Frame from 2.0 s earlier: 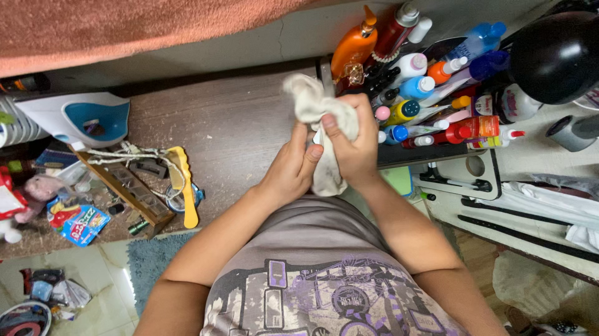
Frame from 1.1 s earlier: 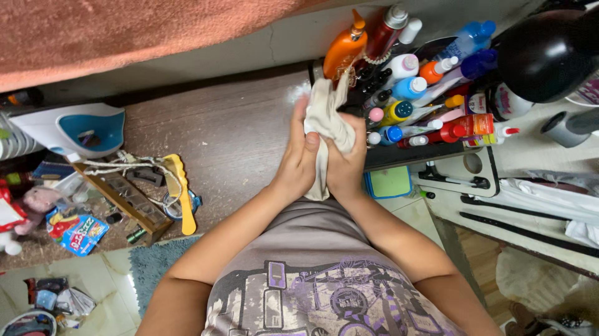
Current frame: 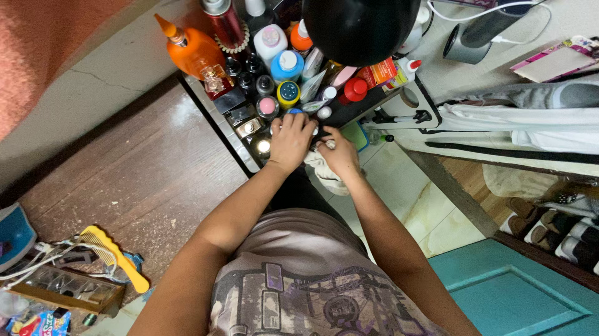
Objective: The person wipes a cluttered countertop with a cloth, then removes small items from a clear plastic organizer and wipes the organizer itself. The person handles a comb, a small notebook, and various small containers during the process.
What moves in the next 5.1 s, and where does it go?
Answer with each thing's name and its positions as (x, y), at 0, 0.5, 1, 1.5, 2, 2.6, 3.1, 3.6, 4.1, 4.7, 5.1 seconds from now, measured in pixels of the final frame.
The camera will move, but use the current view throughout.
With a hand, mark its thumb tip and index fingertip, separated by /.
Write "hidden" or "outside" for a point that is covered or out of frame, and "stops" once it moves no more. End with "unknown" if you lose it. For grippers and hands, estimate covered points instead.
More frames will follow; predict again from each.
off-white cleaning cloth: (326, 171) (317, 183) (212, 143) (214, 80) (242, 149) (150, 149) (193, 94) (234, 122) (238, 103) (156, 161) (171, 102)
left hand: (310, 134)/(314, 124) (303, 147)/(304, 127) (189, 181)/(173, 160) (219, 198)/(176, 167) (207, 188)/(164, 164) (163, 189)/(127, 177) (193, 179)/(160, 163) (189, 178)/(159, 161) (192, 183)/(162, 165) (163, 193)/(127, 183) (162, 207)/(127, 198)
right hand: (318, 145)/(326, 128) (314, 153)/(324, 148) (218, 166)/(219, 129) (196, 94)/(204, 73) (238, 178)/(231, 154) (171, 183)/(152, 169) (184, 120)/(175, 94) (231, 150)/(224, 128) (226, 126)/(228, 99) (172, 194)/(150, 176) (172, 128)/(160, 108)

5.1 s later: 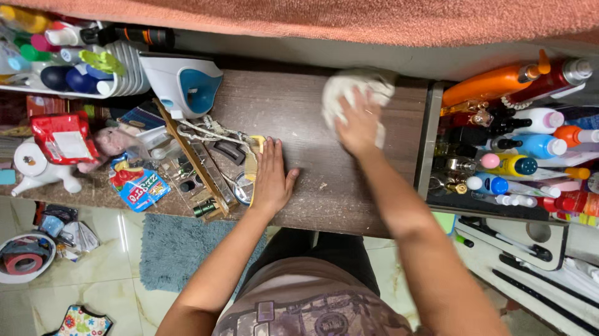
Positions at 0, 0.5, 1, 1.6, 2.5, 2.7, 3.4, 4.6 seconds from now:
off-white cleaning cloth: (356, 101) (346, 118) (296, 99) (380, 105) (247, 178) (255, 174) (295, 192) (389, 112)
wood-framed clear organizer box: (192, 166) (192, 166) (192, 166) (192, 166) (192, 166) (194, 170) (226, 180) (346, 135)
small dark blue striped notebook: (140, 119) (140, 119) (140, 119) (140, 119) (140, 119) (140, 119) (176, 145) (304, 129)
left hand: (298, 169)/(275, 140) (302, 172)/(286, 144) (316, 160)/(290, 130) (313, 160)/(290, 133) (174, 147)/(156, 123) (162, 133)/(140, 108) (183, 149)/(170, 120) (298, 136)/(290, 118)
right hand: (338, 117)/(340, 97) (326, 141)/(330, 122) (279, 114)/(281, 89) (356, 118)/(372, 97) (234, 195)/(248, 172) (231, 189)/(245, 165) (281, 193)/(284, 178) (386, 129)/(383, 113)

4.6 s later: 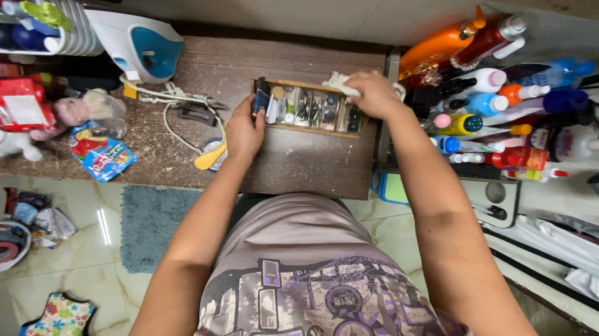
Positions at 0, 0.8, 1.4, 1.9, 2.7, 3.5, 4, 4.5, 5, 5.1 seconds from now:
off-white cleaning cloth: (351, 85) (364, 117) (358, 61) (364, 87) (385, 131) (367, 165) stops
small dark blue striped notebook: (261, 101) (257, 136) (290, 157) stops
small flat white packet: (272, 110) (272, 110) (272, 110) (272, 110) (272, 110) (272, 110) (255, 126) (274, 151) stops
small bottle with round white cap: (289, 118) (289, 118) (289, 118) (289, 118) (289, 118) (289, 118) (291, 119) (319, 143) stops
left hand: (262, 111)/(253, 95) (243, 142)/(241, 132) (276, 159)/(273, 145) (294, 135)/(296, 120) (286, 104)/(291, 88) (270, 123)/(262, 106) (249, 135)/(248, 126) (268, 157)/(268, 147) (290, 132)/(279, 113) (295, 122)/(283, 103)
right hand: (348, 101)/(345, 86) (393, 105)/(393, 104) (389, 46)/(380, 41) (393, 66)/(397, 54) (434, 137)/(434, 122) (311, 132)/(314, 127) (287, 123)/(293, 112) (317, 149)/(323, 139) (303, 128)/(310, 112) (301, 118)/(307, 100)

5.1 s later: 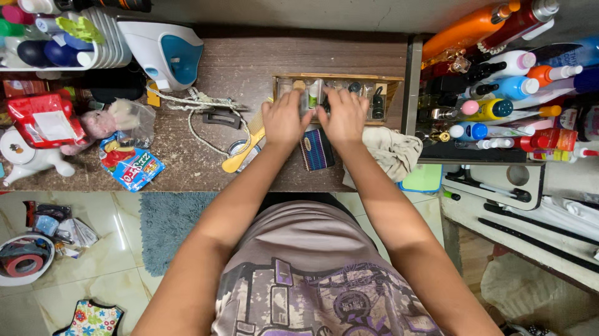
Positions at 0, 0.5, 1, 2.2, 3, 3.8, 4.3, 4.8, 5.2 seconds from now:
small clear case with dark grid: hidden (291, 105) (296, 157) stops
small clear zip bag: hidden (336, 97) (310, 148) (316, 156) stops
small green and white tube: (314, 96) (314, 96) (314, 96) (311, 99) (306, 131) (305, 125) (303, 129) (305, 119) (305, 119)
small jar with cork lid: (299, 86) (299, 86) (299, 86) (298, 85) (297, 90) (279, 117) (293, 135) (296, 142) (296, 142)
left hand: (313, 113)/(301, 93) (282, 110)/(279, 95) (291, 153)/(294, 146) (300, 100)/(296, 80) (299, 98)/(295, 84) (281, 125)/(278, 112) (295, 140)/(291, 127) (287, 120)/(282, 101) (282, 133)/(277, 106)
right hand: (319, 108)/(326, 89) (342, 102)/(341, 102) (320, 143)/(321, 141) (311, 113)/(313, 96) (309, 138)/(314, 125) (308, 133)/(315, 122) (307, 141)/(314, 126) (325, 118)/(325, 114) (330, 121)/(328, 120)

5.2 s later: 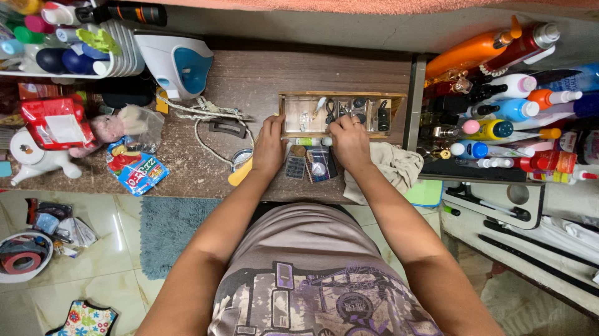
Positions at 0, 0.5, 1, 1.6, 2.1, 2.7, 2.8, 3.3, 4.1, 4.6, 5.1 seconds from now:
wood-framed clear organizer box: (340, 115) (352, 97) stops
yellow comb: (241, 171) (253, 154) (272, 101) (264, 121) stops
small white and silver trinket: (320, 104) (320, 104) (320, 104) hidden hidden (344, 113) (330, 127) hidden hidden hidden hidden
small silver jewelry piece: (304, 119) (304, 119) (304, 119) (304, 119) (304, 119) (304, 119) (304, 119) (304, 119) (313, 115) (315, 119) (316, 122)
left hand: (285, 142)/(282, 116) (295, 126)/(292, 96) (277, 119)/(267, 91) (317, 109)/(320, 93) (319, 114)/(320, 96) (301, 120)/(306, 104) (293, 128)/(298, 112) (289, 137)/(296, 120) (303, 129)/(300, 114) stops
right hand: (332, 133)/(331, 132) (346, 117)/(343, 116) (352, 116)/(346, 114) (338, 101)/(332, 87) (338, 98)/(335, 93) (340, 120)/(347, 119) (328, 139)/(330, 137) (322, 119)/(318, 116) (325, 121)/(315, 111) (320, 132)/(315, 118) (316, 130)/(315, 120)

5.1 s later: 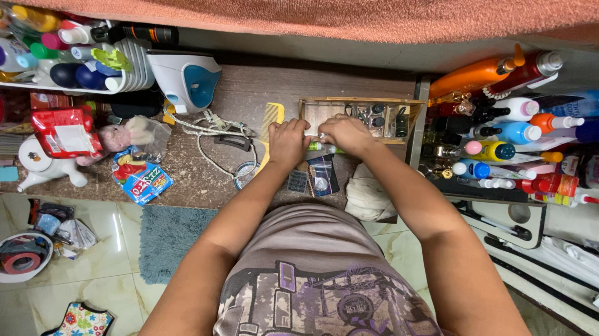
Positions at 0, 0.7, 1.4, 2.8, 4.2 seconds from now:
small silver jewelry piece: (323, 136) (343, 164) (342, 161) (342, 161) hidden
black looped cord: (352, 110) (352, 110) (352, 110) (362, 140) (346, 167)
small clear jar with black lid: (378, 122) (378, 122) (378, 122) (378, 122) (386, 141)
left hand: (310, 138)/(307, 127) (311, 143)/(313, 129) (324, 149)/(331, 132) (324, 132)/(333, 127) (353, 129)/(356, 126)
right hand: (322, 142)/(322, 132) (344, 168)/(342, 158) (354, 138)/(344, 123) (368, 145)/(358, 137) (377, 146)/(386, 139)

